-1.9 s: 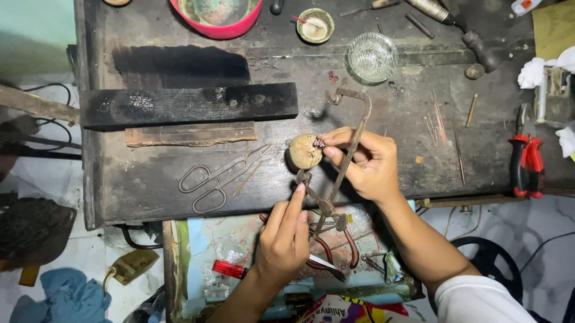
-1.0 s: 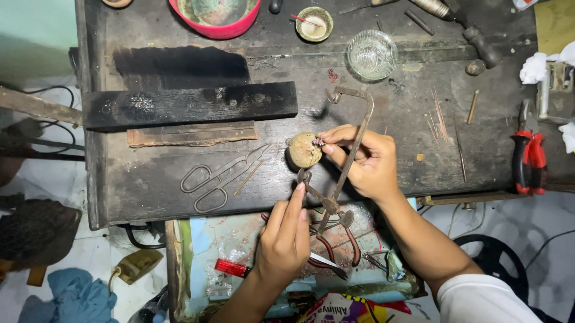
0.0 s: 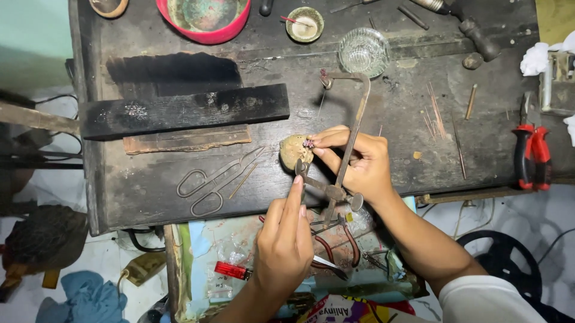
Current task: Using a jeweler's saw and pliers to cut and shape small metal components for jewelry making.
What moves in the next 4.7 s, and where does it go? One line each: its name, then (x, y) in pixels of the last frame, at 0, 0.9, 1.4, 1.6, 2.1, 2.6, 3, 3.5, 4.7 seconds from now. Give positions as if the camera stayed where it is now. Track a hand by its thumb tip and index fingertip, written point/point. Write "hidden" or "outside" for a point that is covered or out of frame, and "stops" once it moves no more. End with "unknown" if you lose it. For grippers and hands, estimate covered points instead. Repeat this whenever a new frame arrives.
jeweler's saw: (344, 163) (342, 167) (333, 182) (331, 191) (339, 180) (347, 168) (343, 169) (342, 177) (342, 185)
left hand: (301, 210)/(300, 181) (298, 212)/(298, 184) (291, 230)/(291, 201) (291, 238)/(287, 220) (298, 214)/(289, 211) (300, 208)/(296, 189) (297, 211)/(294, 189) (291, 212)/(294, 239) (292, 224)/(296, 243)

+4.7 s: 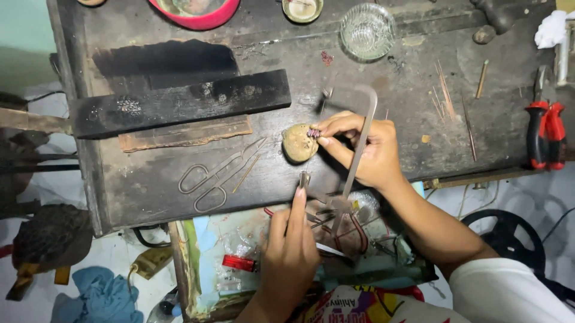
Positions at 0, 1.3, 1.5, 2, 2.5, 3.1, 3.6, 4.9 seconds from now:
jeweler's saw: (351, 175) (348, 186) (342, 198) (319, 185) (272, 185) (259, 180) (261, 171) (257, 182)
left hand: (300, 218)/(305, 237) (304, 222)/(300, 216) (296, 237)/(293, 212) (294, 228)/(293, 200) (291, 226)/(307, 216) (286, 231)/(285, 201) (287, 224)/(288, 192) (283, 234)/(285, 204)

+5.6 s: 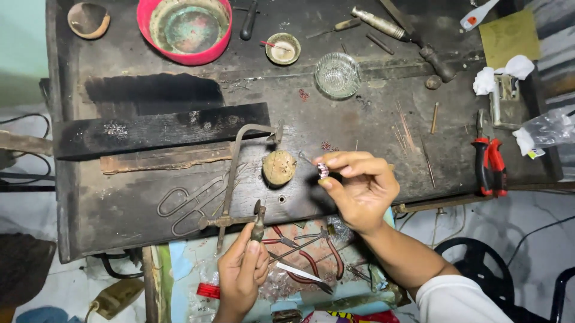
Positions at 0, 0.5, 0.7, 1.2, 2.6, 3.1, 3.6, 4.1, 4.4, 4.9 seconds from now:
jeweler's saw: (228, 197) (226, 196) (225, 196) (224, 196) (225, 195) (225, 195) (229, 202) (314, 198) stops
small ornate copper bead: (323, 170) (331, 184) (333, 184) (331, 181) (326, 179) (322, 176) (301, 152) (289, 160) stops
left hand: (256, 245)/(255, 217) (255, 245)/(253, 216) (255, 244)/(251, 216) (254, 244)/(252, 215) (255, 244)/(251, 215) (255, 244)/(252, 214) (257, 244)/(269, 231) (281, 236)/(276, 213) (283, 228)/(275, 217) (282, 232)/(278, 206)
right hand: (326, 180)/(347, 176) (327, 194)/(359, 189) (326, 194)/(363, 187) (323, 194)/(361, 183) (339, 182)/(334, 173) (335, 174)/(327, 169) (304, 156)/(303, 148) (294, 165)/(297, 162) (292, 164)/(296, 162) (296, 161)/(297, 161)

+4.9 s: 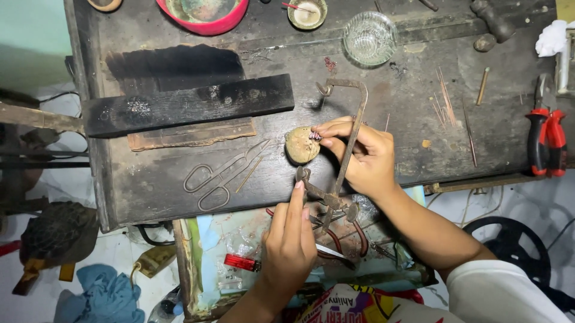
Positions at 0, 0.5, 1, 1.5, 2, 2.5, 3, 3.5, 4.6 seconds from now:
jeweler's saw: (341, 174) (341, 174) (341, 175) (349, 164) (349, 161) (347, 159) (343, 173) (346, 184) (351, 190)
left hand: (305, 212)/(301, 186) (305, 211)/(303, 189) (305, 210)/(301, 186) (309, 209)/(305, 181) (309, 206)/(307, 178) (310, 203)/(308, 176) (308, 218)/(300, 199) (308, 226)/(305, 231) (304, 231)/(307, 237)

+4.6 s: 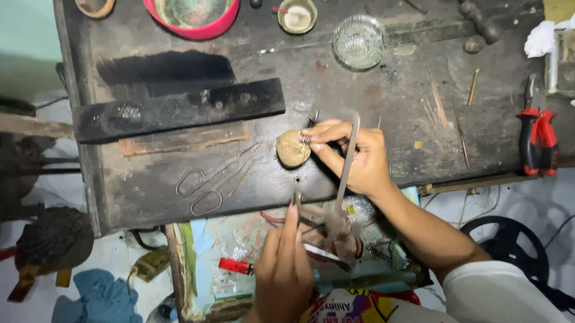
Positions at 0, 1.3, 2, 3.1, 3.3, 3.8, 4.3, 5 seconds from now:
jeweler's saw: (341, 193) (341, 177) (338, 190) (325, 185) (297, 190) (267, 180) (255, 185) (255, 179)
left hand: (294, 235)/(298, 241) (296, 218)/(296, 192) (301, 229)/(296, 226) (293, 230)/(288, 199) (292, 242)/(286, 210) (286, 224)/(296, 203) (280, 239)/(277, 209) (281, 233)/(283, 203)

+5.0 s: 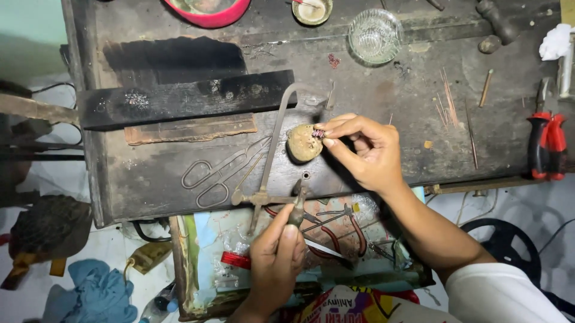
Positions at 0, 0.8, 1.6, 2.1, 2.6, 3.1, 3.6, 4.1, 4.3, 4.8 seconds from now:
jeweler's saw: (267, 172) (271, 160) (269, 169) (266, 177) (267, 178) (357, 176) (360, 168) (354, 184) (353, 188) (233, 165)
small ornate copper bead: (318, 134) (319, 133) (318, 134) (317, 133) (318, 134) (318, 134) (318, 133) (319, 134) (319, 134) (330, 131)
left hand: (293, 228)/(294, 197) (297, 216)/(295, 186) (296, 220)/(297, 190) (292, 233)/(290, 201) (293, 233)/(296, 202) (308, 212)/(301, 192) (306, 208)/(306, 184) (291, 229)/(302, 202) (295, 232)/(301, 206) (268, 228)/(267, 198)
right hand: (325, 139)/(327, 138) (325, 139)/(328, 132) (324, 140)/(330, 140) (323, 139)/(329, 139) (324, 139)/(329, 140) (325, 139)/(330, 135) (325, 138)/(329, 138) (326, 140)/(331, 139) (326, 140)/(332, 139) (335, 136)/(343, 133)

